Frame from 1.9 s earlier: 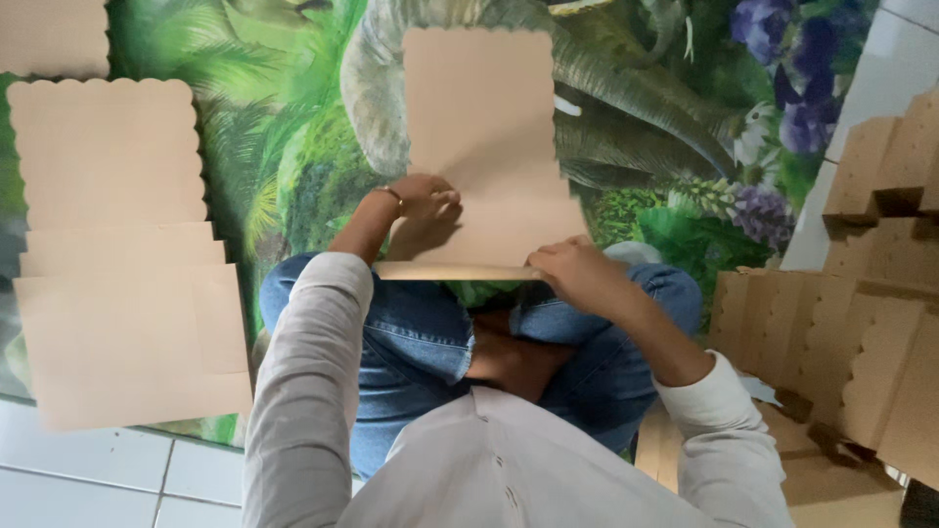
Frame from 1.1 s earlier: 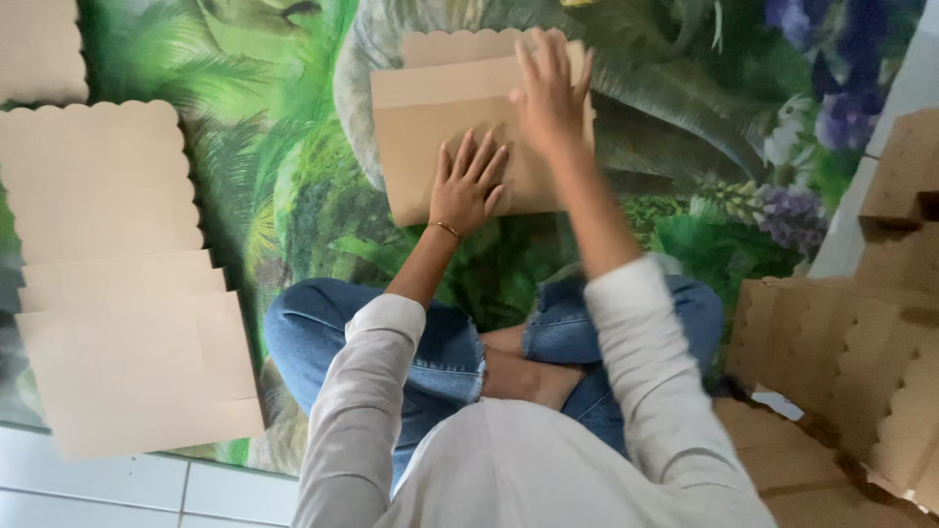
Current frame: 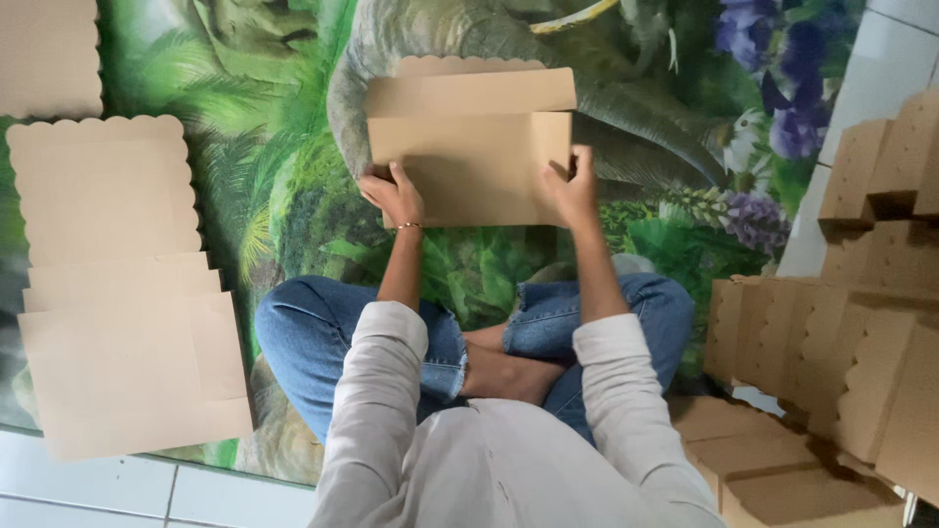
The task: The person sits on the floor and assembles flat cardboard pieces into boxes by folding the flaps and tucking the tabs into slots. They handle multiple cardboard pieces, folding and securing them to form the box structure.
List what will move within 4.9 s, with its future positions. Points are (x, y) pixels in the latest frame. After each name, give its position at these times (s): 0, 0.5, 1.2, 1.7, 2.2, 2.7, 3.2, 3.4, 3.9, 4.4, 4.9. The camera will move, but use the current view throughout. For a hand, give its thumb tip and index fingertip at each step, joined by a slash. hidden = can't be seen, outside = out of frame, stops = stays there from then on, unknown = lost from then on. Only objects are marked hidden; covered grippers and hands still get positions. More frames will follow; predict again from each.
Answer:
scalloped brown cardboard box blank: (469, 147) (566, 171) (510, 181) (507, 178) (510, 173) (509, 170) (507, 168) (513, 169) (514, 168) (536, 164) (536, 159)
left hand: (393, 163)/(372, 165) (369, 179)/(400, 148) (439, 250)/(433, 231) (436, 244)/(432, 240) (435, 223)/(437, 230) (435, 205)/(438, 188) (436, 230)/(431, 201) (447, 240)/(416, 197) (404, 234)/(373, 210) (405, 223)/(404, 220) (401, 228)/(398, 225)
right hand: (545, 167)/(567, 150) (555, 251)/(553, 239) (485, 254)/(482, 241) (513, 250)/(504, 240) (521, 236)/(522, 236) (494, 231)/(511, 180) (481, 229)/(494, 176) (499, 230)/(505, 177) (493, 250)/(493, 238) (437, 240)/(430, 235) (431, 228)/(442, 224)

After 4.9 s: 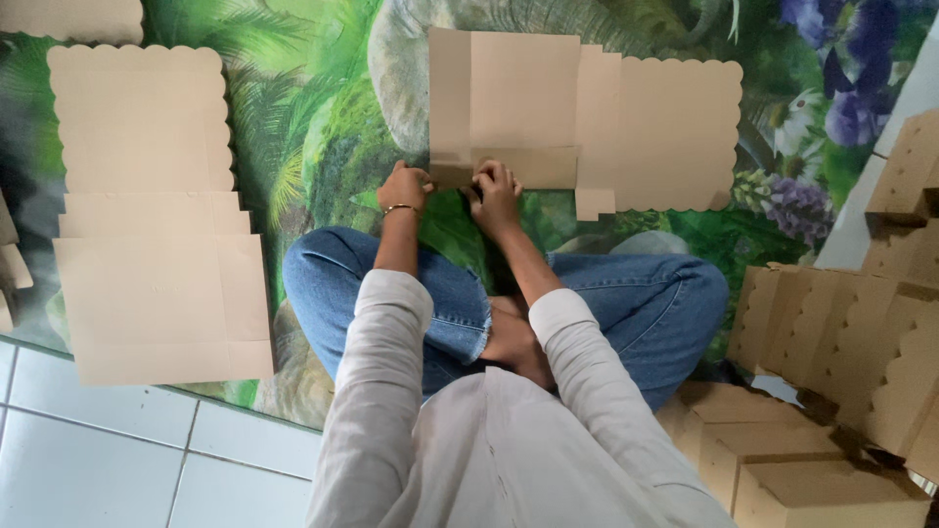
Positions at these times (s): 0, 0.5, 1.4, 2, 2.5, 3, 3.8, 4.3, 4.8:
scalloped brown cardboard box blank: (580, 123) (579, 125) (527, 131) (526, 126) (523, 126) (460, 124) (457, 122) (461, 116) (460, 114)
left hand: (433, 187)/(430, 183) (430, 174)/(418, 175) (502, 213)/(505, 191) (529, 198)/(548, 175) (525, 203)/(537, 182) (491, 208)/(490, 200) (508, 214)/(509, 205) (516, 201)/(511, 193) (519, 200)/(498, 172)
right hand: (464, 188)/(476, 184) (464, 186)/(485, 171) (535, 211)/(531, 202) (546, 198)/(575, 184) (556, 226)/(562, 196) (503, 211)/(501, 207) (553, 220)/(549, 211) (554, 199)/(559, 199) (580, 204)/(598, 199)

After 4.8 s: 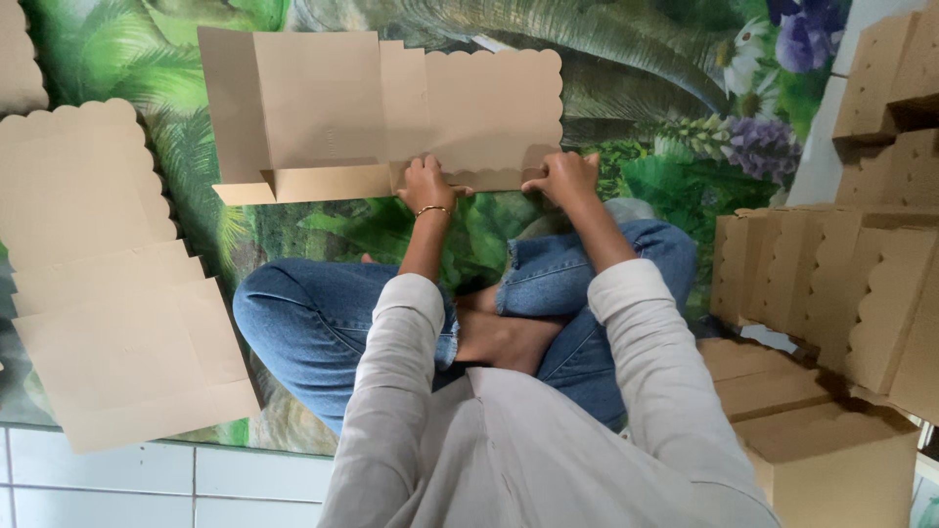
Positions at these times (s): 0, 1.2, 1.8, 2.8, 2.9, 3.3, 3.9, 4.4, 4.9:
scalloped brown cardboard box blank: (386, 117) (388, 120) (373, 131) (479, 79) (477, 81) (472, 88) (474, 79) stops
left hand: (467, 194)/(439, 169) (435, 188)/(435, 183) (509, 202)/(448, 218) (451, 231)/(449, 208) (445, 246)/(440, 209) (435, 233)/(435, 217) (433, 206)/(432, 204) (449, 206)/(426, 195) (397, 198)/(378, 165)
right hand: (528, 187)/(545, 178) (555, 188)/(561, 182) (522, 237)/(525, 227) (482, 229)/(472, 214) (478, 228)/(473, 216) (474, 222)/(473, 220) (498, 213)/(498, 209) (475, 208)/(502, 203) (507, 206)/(530, 189)

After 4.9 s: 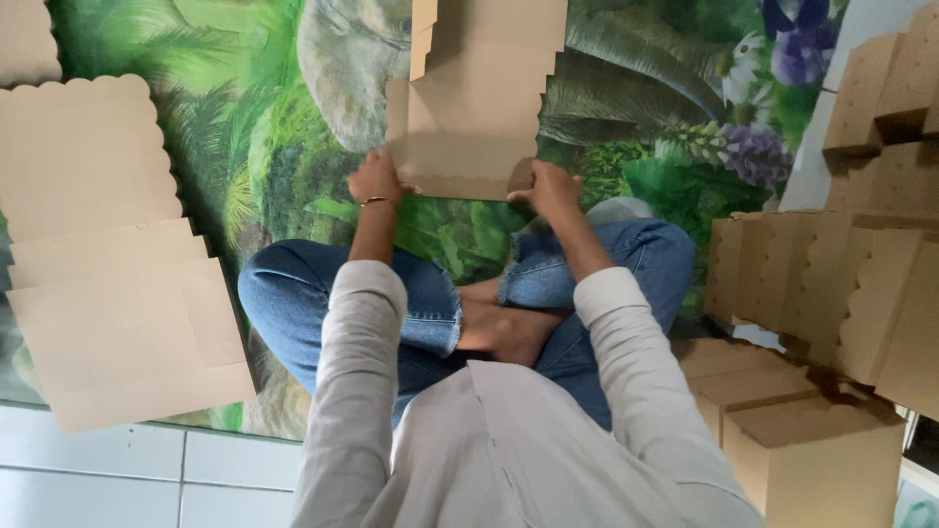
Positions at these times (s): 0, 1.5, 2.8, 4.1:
scalloped brown cardboard box blank: (481, 70) (531, 127) stops
left hand: (402, 186)/(385, 154) (442, 198)/(436, 188) (420, 190)/(420, 189) (439, 167)/(440, 159)
right hand: (509, 198)/(532, 183) (476, 193)/(473, 187) (466, 188)/(467, 179) (540, 209)/(528, 172)

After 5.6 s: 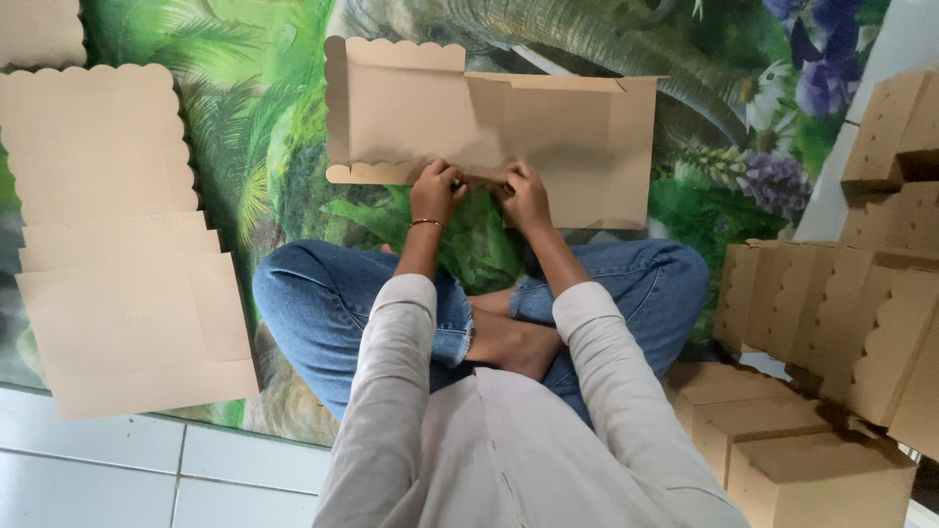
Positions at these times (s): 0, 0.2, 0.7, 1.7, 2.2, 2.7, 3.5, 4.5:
scalloped brown cardboard box blank: (491, 132) (493, 127) (434, 139) (433, 129) (433, 129) (432, 126) (431, 129) (426, 133)
left hand: (465, 186)/(458, 183) (469, 182)/(459, 179) (405, 185)/(399, 180) (449, 201)/(445, 190) (464, 193)/(449, 188) (471, 191)/(442, 171) (519, 188)/(505, 157) (510, 185)/(487, 147)
right hand: (488, 186)/(499, 182) (493, 182)/(517, 170) (499, 240)/(492, 193) (508, 194)/(508, 195) (569, 187)/(586, 169) (575, 177)/(599, 161) (542, 187)/(570, 163) (583, 180)/(639, 134)

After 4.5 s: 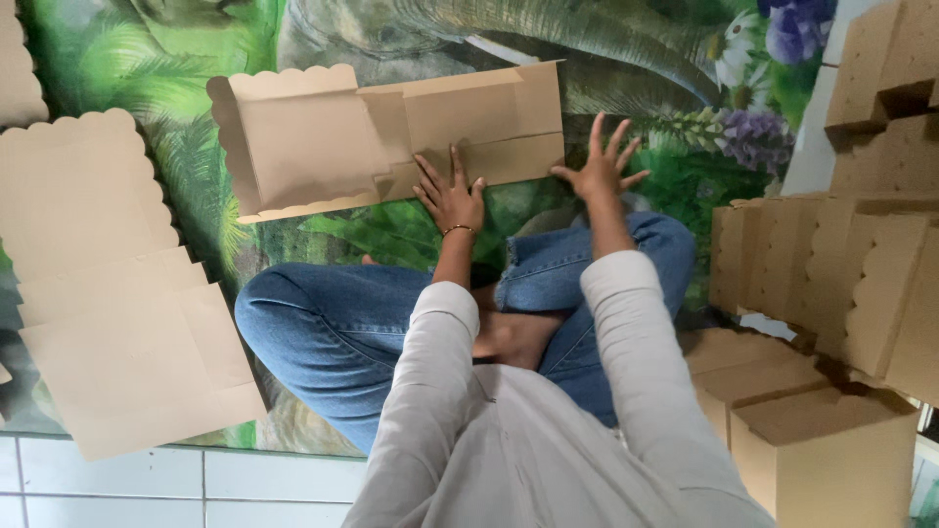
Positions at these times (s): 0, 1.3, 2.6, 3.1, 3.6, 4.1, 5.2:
scalloped brown cardboard box blank: (390, 141) (355, 145) (353, 149) (352, 148) (354, 147) (353, 145) (384, 140)
left hand: (483, 180)/(453, 146) (474, 291)/(456, 237) (476, 288)/(461, 234) (476, 287)/(460, 233) (477, 286)/(462, 232) (471, 266)/(462, 224) (475, 258)/(435, 216)
right hand: (553, 167)/(603, 113) (466, 241)/(470, 235) (470, 243)/(469, 222) (466, 236)/(465, 221) (472, 231)/(471, 214) (472, 228)/(472, 216) (458, 217)/(449, 200)

